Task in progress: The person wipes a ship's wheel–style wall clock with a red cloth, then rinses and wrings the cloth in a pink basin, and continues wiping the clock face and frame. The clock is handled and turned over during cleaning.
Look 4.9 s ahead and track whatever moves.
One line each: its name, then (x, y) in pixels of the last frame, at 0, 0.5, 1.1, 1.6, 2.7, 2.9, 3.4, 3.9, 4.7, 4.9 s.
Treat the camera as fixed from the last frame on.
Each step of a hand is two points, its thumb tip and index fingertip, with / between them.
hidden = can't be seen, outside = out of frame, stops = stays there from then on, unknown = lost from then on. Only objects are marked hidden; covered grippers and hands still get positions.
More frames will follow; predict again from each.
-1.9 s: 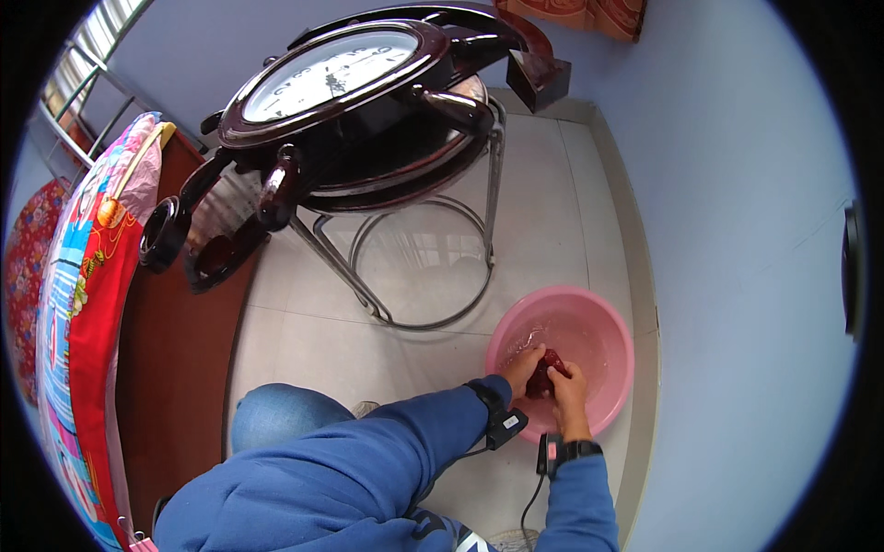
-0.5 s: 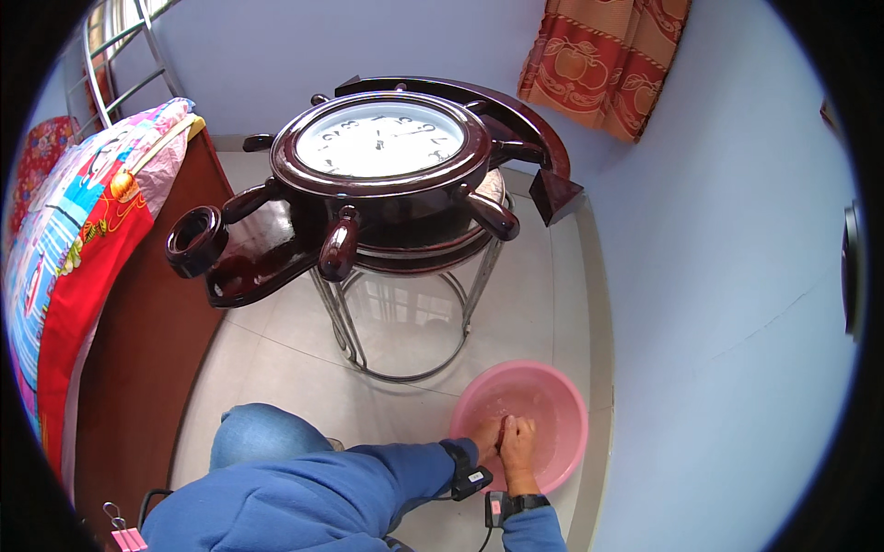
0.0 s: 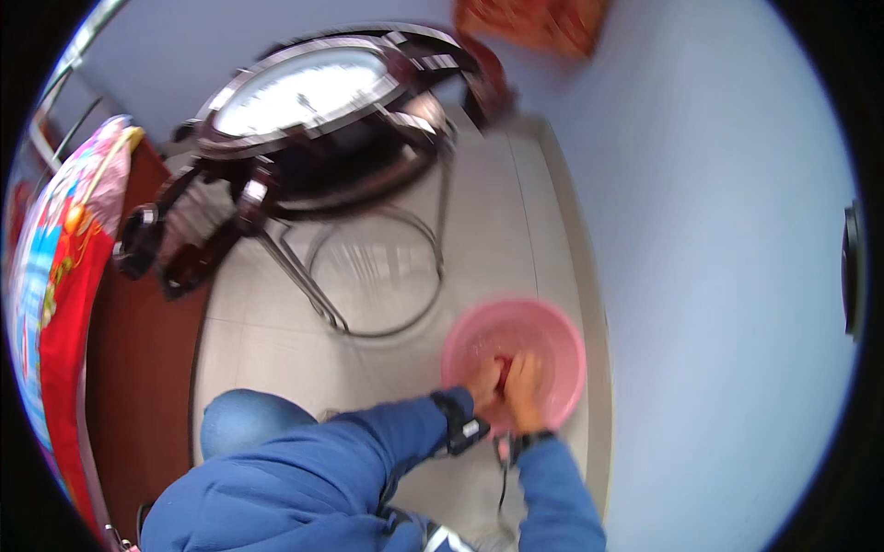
red cloth: (503, 371) (485, 379) (499, 374) (521, 377) (517, 384) (526, 378) hidden hidden (495, 406) (514, 390)
left hand: (504, 359)/(515, 362) (488, 353)/(499, 363) (504, 354)/(509, 357) (517, 359)/(529, 362) (521, 360)/(533, 370) (520, 358)/(533, 366) (520, 359)/(533, 367) (518, 373)/(528, 382) (493, 387)/(504, 400) (492, 379)/(498, 386)
right hand: (519, 357)/(519, 360) (495, 367)/(491, 369) (515, 359)/(520, 356) (537, 357)/(537, 355) (526, 356)/(522, 364) (529, 360)/(529, 356) (524, 355)/(522, 370) (522, 363)/(517, 380) (508, 375)/(502, 388) (518, 381)/(521, 372)

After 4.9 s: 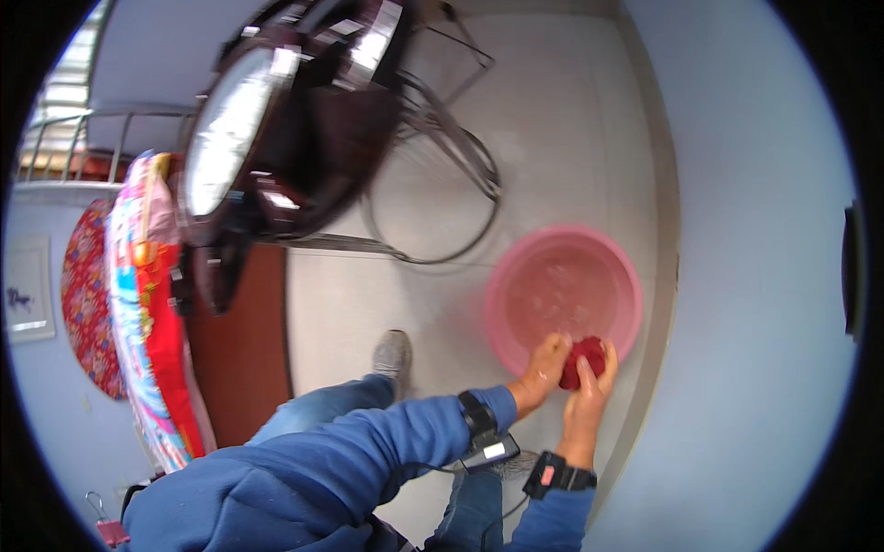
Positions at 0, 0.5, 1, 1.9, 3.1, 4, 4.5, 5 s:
red cloth: (583, 362) (617, 481) outside (54, 317) (130, 47) (68, 120) hidden (73, 127)
left hand: (564, 340)/(571, 347) (568, 425)/(574, 441) outside (82, 196)/(121, 234) (151, 10)/(159, 11) (64, 92)/(72, 79) unknown
right hand: (585, 359)/(596, 342) (667, 495)/(654, 463) outside (37, 321)/(62, 283) (119, 38)/(164, 5) unknown

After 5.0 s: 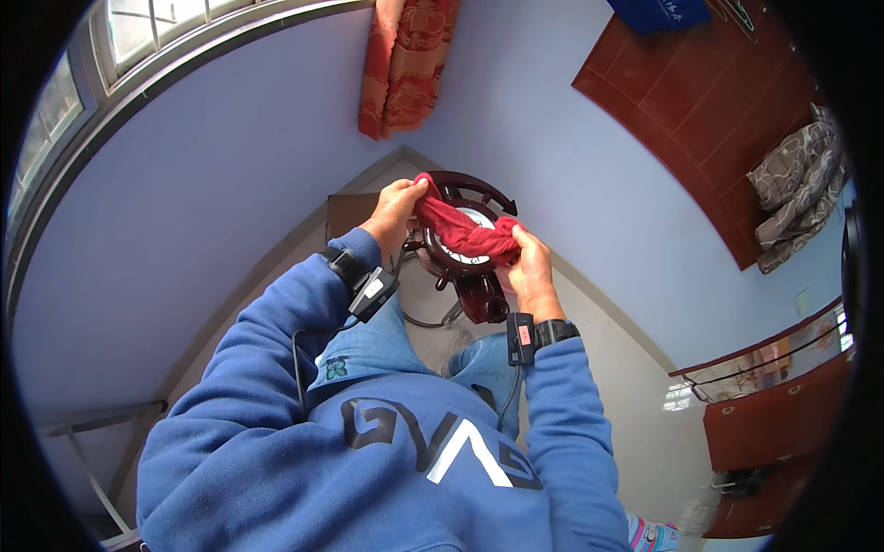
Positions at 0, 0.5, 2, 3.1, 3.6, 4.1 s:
red cloth: (466, 230) (446, 173) (475, 196) (492, 209) (397, 215) (407, 236)
left hand: (423, 181)/(426, 187) (429, 150)/(439, 153) (396, 246)/(391, 241) (395, 243)/(386, 235) (393, 239)/(387, 235) (374, 218)/(382, 238)
right hand: (518, 224)/(506, 219) (474, 223)/(449, 222) (487, 194)/(489, 189) (492, 202)/(494, 197) (401, 219)/(396, 216) (407, 240)/(400, 237)

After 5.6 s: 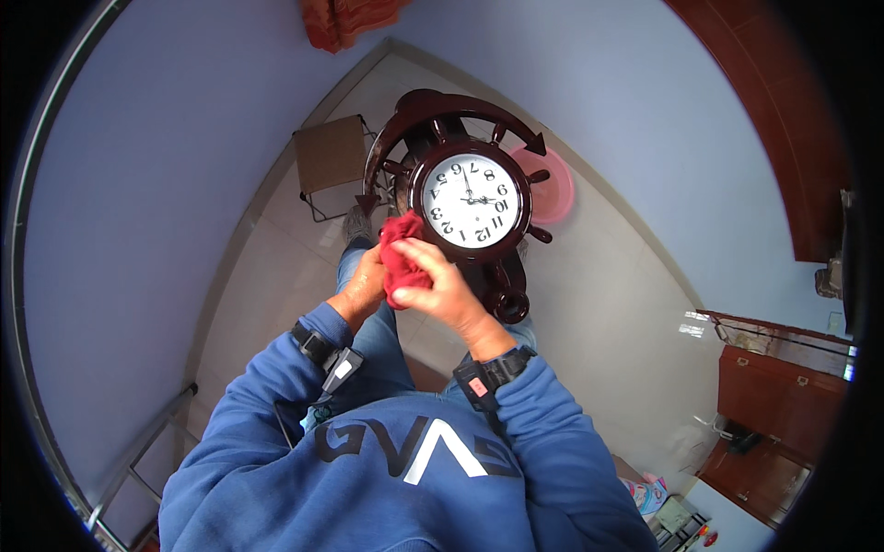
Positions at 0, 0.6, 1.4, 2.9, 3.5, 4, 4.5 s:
red cloth: (403, 259) (531, 220) (419, 232) (453, 258) (488, 283) (535, 275) (500, 279)
left hand: (408, 263)/(413, 246) (347, 206)/(332, 201) (365, 203)/(348, 195) (366, 206)/(365, 200) (363, 200)/(359, 195) (367, 225)/(364, 223) (446, 279)/(439, 268)
right hand: (401, 289)/(403, 244) (524, 224)/(535, 203) (428, 253)/(419, 246) (475, 278)/(461, 270) (496, 305)/(484, 297) (534, 271)/(533, 256) (492, 281)/(506, 260)

